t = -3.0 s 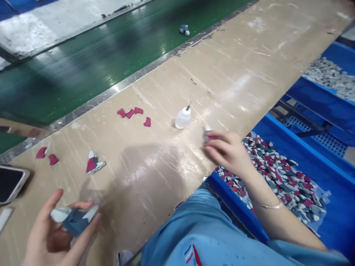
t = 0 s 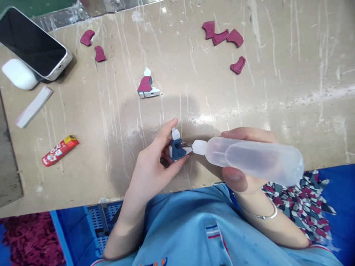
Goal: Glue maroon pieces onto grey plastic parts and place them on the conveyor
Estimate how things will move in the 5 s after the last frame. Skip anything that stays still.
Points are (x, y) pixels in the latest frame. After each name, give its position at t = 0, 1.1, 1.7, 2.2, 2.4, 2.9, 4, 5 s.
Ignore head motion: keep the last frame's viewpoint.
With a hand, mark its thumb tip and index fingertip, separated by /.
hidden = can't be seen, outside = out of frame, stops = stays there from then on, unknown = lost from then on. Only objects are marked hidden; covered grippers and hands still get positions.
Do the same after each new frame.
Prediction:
translucent glue bottle: (250, 159) (346, 98) stops
grey and white plastic part: (177, 148) (173, 149) (175, 150) (173, 148) (171, 147) (173, 151) (181, 149) (182, 138)
curved maroon piece: (238, 66) hidden (196, 141) (175, 150) (172, 150) (171, 154) (181, 155) (181, 146)
left hand: (185, 156)/(179, 120) (178, 152)/(171, 125) (183, 153)/(173, 123) (177, 160)/(175, 124) (177, 160)/(173, 123) (180, 159)/(170, 123) (180, 163)/(165, 126) (180, 150)/(168, 146)
right hand: (217, 171)/(213, 141) (244, 79)/(221, 67) (210, 150)/(192, 147) (187, 163)/(170, 160) (182, 163)/(169, 163) (183, 163)/(171, 157) (174, 161)/(166, 133) (185, 140)/(184, 134)

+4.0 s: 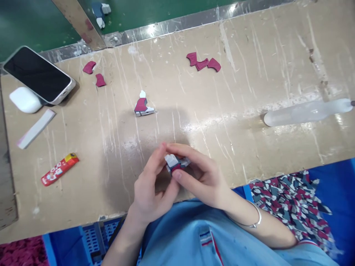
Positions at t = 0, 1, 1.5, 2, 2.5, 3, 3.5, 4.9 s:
grey and white plastic part: (175, 163) (177, 152) (171, 154) (170, 167) (165, 170) (165, 170) (161, 172) (313, 151)
curved maroon piece: (175, 168) (174, 160) (173, 161) (170, 177) (166, 180) (166, 180) (163, 179) (316, 152)
left hand: (177, 174)/(160, 144) (176, 162)/(164, 160) (171, 159)/(142, 169) (172, 176)/(150, 176) (176, 179)/(150, 176) (173, 179)/(149, 175) (178, 176)/(146, 175) (130, 98)/(126, 93)
right hand: (170, 174)/(161, 150) (179, 155)/(178, 148) (174, 161)/(174, 151) (167, 173)/(166, 155) (155, 176)/(157, 165) (155, 176)/(160, 166) (166, 177)/(156, 159) (323, 145)/(311, 137)

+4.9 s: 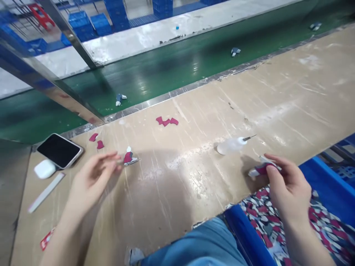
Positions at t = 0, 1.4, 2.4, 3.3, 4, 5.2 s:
translucent glue bottle: (231, 146) (217, 150) (191, 191) (201, 205) (198, 192) (222, 137)
grey and white plastic part: (263, 169) (257, 161) stops
grey and white plastic part: (120, 98) (150, 188) (147, 201) (148, 200) (149, 200) (148, 205)
curved maroon piece: (264, 170) (261, 161) stops
left hand: (119, 159)/(118, 153) (153, 195)/(144, 189) (165, 204)/(147, 187) (164, 206)/(148, 188) (164, 205)/(150, 187) (160, 203)/(148, 178)
right hand: (263, 164)/(257, 158) (223, 137)/(211, 155) (168, 207)/(172, 186) (173, 216)/(174, 195) (170, 205)/(175, 185) (176, 132)/(175, 135)

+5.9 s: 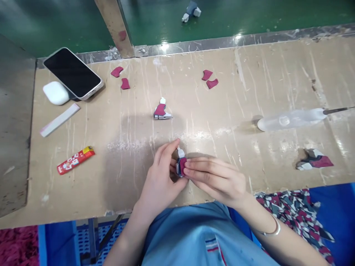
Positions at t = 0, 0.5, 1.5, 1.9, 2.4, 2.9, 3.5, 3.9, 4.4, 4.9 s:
grey and white plastic part: (181, 163) (185, 166) (184, 160) (181, 161) (181, 162) (181, 162) (182, 163) (185, 163) (184, 160) (196, 155)
curved maroon piece: (183, 166) (185, 169) (184, 161) (181, 164) (181, 164) (181, 164) (183, 166) (187, 168) (185, 165) (201, 163)
left hand: (180, 173)/(181, 142) (190, 178)/(183, 153) (186, 167)/(183, 153) (185, 169)/(182, 158) (185, 169)/(181, 159) (186, 169)/(179, 157) (187, 171)/(172, 147) (189, 171)/(176, 149) (188, 169)/(176, 149) (193, 165)/(171, 144)
right hand: (192, 177)/(178, 173) (194, 178)/(189, 176) (187, 173)/(205, 171) (186, 174)/(202, 172) (186, 174)/(198, 174) (186, 175)/(197, 178) (187, 175)/(198, 159) (181, 167)/(174, 152) (181, 164)/(174, 154) (199, 157)/(195, 144)

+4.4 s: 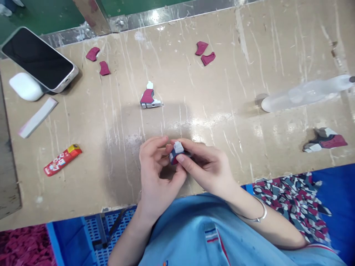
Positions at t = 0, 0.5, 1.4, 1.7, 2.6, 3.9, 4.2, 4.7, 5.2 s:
grey and white plastic part: (177, 152) (190, 148) (212, 176) (215, 177) (197, 167) outside outside outside outside
curved maroon piece: (175, 160) (190, 156) (209, 180) (214, 184) (197, 176) hidden outside outside outside
left hand: (183, 161)/(166, 141) (187, 157)/(159, 136) (201, 177)/(184, 158) (210, 182)/(184, 162) (200, 171)/(165, 164) (181, 149)/(163, 137) (173, 150)/(159, 137) (171, 155)/(163, 144) (175, 159)/(169, 149)
right hand: (174, 157)/(164, 146) (191, 149)/(188, 134) (203, 168)/(170, 147) (204, 172)/(172, 149) (185, 170)/(167, 159) outside outside (347, 152)/(323, 126) (331, 160)/(311, 138)

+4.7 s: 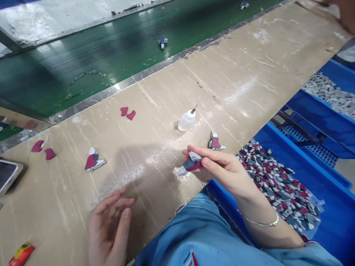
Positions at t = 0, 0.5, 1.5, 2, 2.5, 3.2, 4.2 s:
grey and white plastic part: (190, 164) (180, 176) (176, 173) (176, 164) (183, 153) (228, 135) (239, 120)
grey and white plastic part: (163, 43) (163, 43) (163, 43) (163, 43) (163, 43) (106, 62) (145, 170)
curved maroon piece: (195, 167) (184, 180) (178, 178) (179, 165) (185, 154) (228, 139) (241, 121)
left hand: (125, 205)/(117, 197) (129, 206)/(124, 199) (127, 208)/(122, 202) (126, 209)/(121, 201) (89, 175)/(78, 166) (109, 73)/(98, 68) (129, 194)/(126, 191)
right hand: (199, 160)/(188, 148) (188, 172)/(178, 161) (178, 169)/(168, 161) (179, 165)/(169, 145) (179, 159)/(172, 140) (223, 137)/(216, 131) (215, 129)/(183, 139)

